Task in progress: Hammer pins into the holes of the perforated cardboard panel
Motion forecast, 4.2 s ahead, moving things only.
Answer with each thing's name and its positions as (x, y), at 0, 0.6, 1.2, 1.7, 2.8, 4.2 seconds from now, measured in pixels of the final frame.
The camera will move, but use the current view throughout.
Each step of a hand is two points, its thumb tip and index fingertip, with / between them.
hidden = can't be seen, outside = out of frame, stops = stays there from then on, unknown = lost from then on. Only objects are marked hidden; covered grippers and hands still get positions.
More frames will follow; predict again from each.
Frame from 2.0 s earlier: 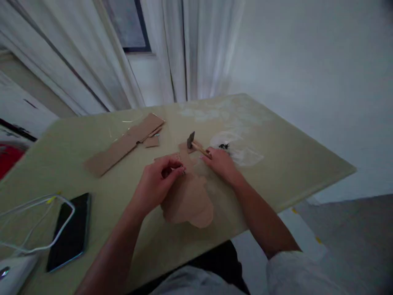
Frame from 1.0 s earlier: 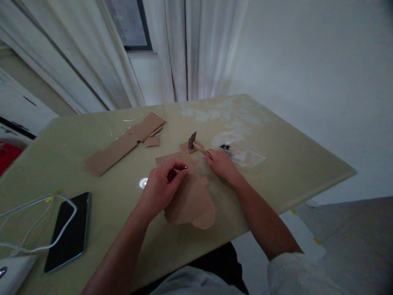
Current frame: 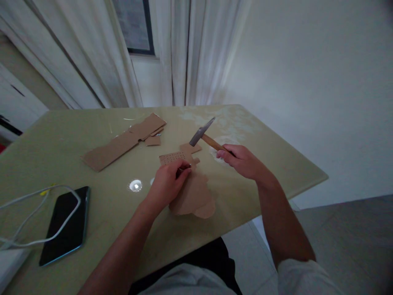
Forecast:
wooden-handled hammer: (214, 144) (215, 158) (216, 155) (217, 155) (221, 154) (215, 164)
left hand: (189, 169)/(190, 170) (190, 169)/(191, 171) (189, 170)/(191, 172) (189, 170)/(192, 171) (189, 170)/(192, 170) (195, 177)/(192, 163)
right hand: (217, 153)/(224, 161) (222, 165)/(231, 173) (224, 163)/(232, 171) (224, 163)/(234, 171) (225, 163)/(238, 174) (220, 173)/(229, 180)

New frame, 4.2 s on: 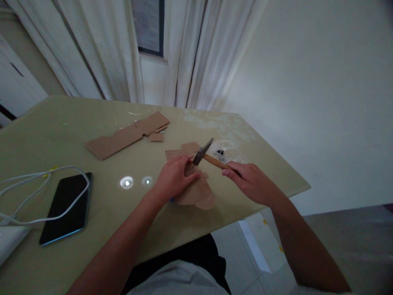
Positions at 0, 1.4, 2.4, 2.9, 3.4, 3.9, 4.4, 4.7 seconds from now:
wooden-handled hammer: (217, 163) (212, 166) (208, 138) (205, 146) (202, 149) stops
perforated cardboard panel: (192, 180) (192, 180) (192, 180) (190, 173) stops
left hand: (196, 174)/(195, 160) (197, 174)/(194, 162) (161, 150)/(157, 147) (178, 158)/(175, 157) (180, 161)/(178, 165) (180, 159)/(178, 164) stops
right hand: (221, 171)/(228, 179) (217, 173)/(223, 181) (209, 145)/(210, 153) (207, 151)/(207, 158) (204, 154)/(204, 160) stops

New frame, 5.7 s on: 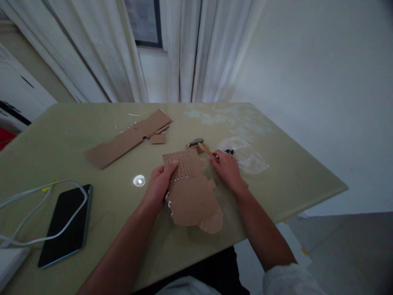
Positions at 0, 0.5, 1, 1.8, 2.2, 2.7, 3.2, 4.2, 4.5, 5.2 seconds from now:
perforated cardboard panel: (190, 185) (192, 187) (193, 184) (192, 170) (189, 175) (190, 178) (189, 178) (189, 178) (188, 178) (189, 174)
left hand: (179, 162)/(180, 169) (180, 161)/(179, 169) (178, 160)/(179, 167) (158, 162)/(169, 165) (166, 173)/(169, 170) (166, 175)/(170, 177) (165, 176)/(168, 179) (166, 175)/(169, 176) (165, 176)/(169, 179) (168, 172)/(170, 171)
right hand: (210, 157)/(211, 157) (211, 160)/(213, 158) (211, 160)/(212, 158) (201, 154)/(196, 155) (195, 160)/(190, 157) (191, 166)/(189, 161) stops

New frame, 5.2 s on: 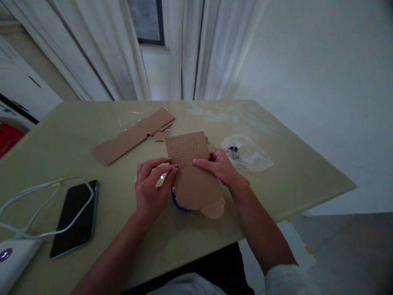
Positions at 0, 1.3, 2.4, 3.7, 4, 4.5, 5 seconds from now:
small metal pin: (176, 167) (157, 167) hidden hidden (156, 168) stops
small metal pin: hidden hidden hidden (174, 172) (148, 156) (152, 168) hidden
left hand: (173, 168)/(174, 167) (159, 165)/(157, 167) (173, 174)/(174, 173) (169, 175)/(176, 173) (145, 155)/(144, 155) (151, 167)/(150, 169) (166, 167)/(170, 163)
right hand: (193, 162)/(192, 156) (197, 155)/(194, 152) (196, 164)/(192, 157) (192, 168)/(191, 158) (194, 162)/(193, 155) (195, 160)/(194, 154) (198, 161)/(194, 155)

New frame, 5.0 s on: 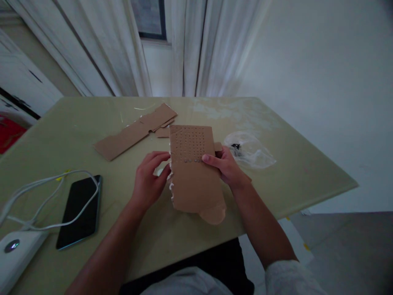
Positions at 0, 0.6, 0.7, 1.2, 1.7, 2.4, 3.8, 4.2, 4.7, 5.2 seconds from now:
perforated cardboard panel: (195, 169) (197, 179) (198, 179) (194, 180) (195, 169) (193, 173) (194, 172) (193, 176) (191, 183) (192, 171)
small metal pin: hidden hidden hidden hidden hidden (183, 167) (149, 162) stops
left hand: (169, 162)/(173, 159) (180, 175)/(179, 175) (180, 176)/(180, 176) (179, 177)/(178, 179) (159, 160)/(162, 150) (178, 170)/(181, 170) (150, 161)/(152, 158) (181, 175)/(180, 178) (178, 178)/(177, 187) (165, 162)/(164, 150)
right hand: (202, 157)/(197, 152) (202, 166)/(195, 153) (202, 166)/(195, 153) (199, 171)/(194, 161) (197, 162)/(196, 152) (195, 167)/(193, 156) (201, 163)/(197, 153) (201, 166)/(196, 154) (199, 173)/(193, 161) (197, 164)/(195, 152)

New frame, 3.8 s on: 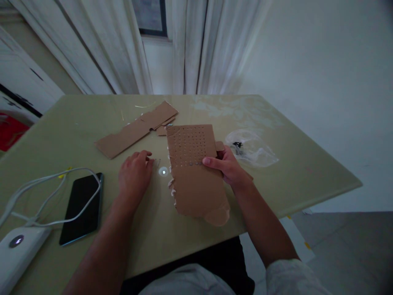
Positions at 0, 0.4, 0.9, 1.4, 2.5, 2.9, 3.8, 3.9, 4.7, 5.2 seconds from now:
perforated cardboard panel: (195, 170) (194, 174) (192, 181) (194, 169) (193, 169) (195, 169) (192, 179) (190, 179) (193, 173) (191, 172)
small metal pin: hidden hidden hidden hidden (155, 149) (145, 162) (146, 162) (146, 162) hidden hidden
left hand: (152, 159)/(153, 156) (183, 173)/(182, 176) (179, 177)/(178, 185) (166, 160)/(165, 148) (154, 152)/(153, 152) (143, 161)/(144, 163) (183, 174)/(179, 186) (183, 173)/(173, 189) (169, 161)/(168, 155) (184, 168)/(187, 168)
right hand: (202, 161)/(199, 151) (202, 164)/(198, 152) (200, 171)/(194, 160) (199, 162)/(196, 151) (197, 164)/(195, 153) (201, 161)/(198, 152) (200, 171)/(196, 156) (200, 172)/(196, 157) (199, 166)/(195, 155) (194, 171)/(192, 160)

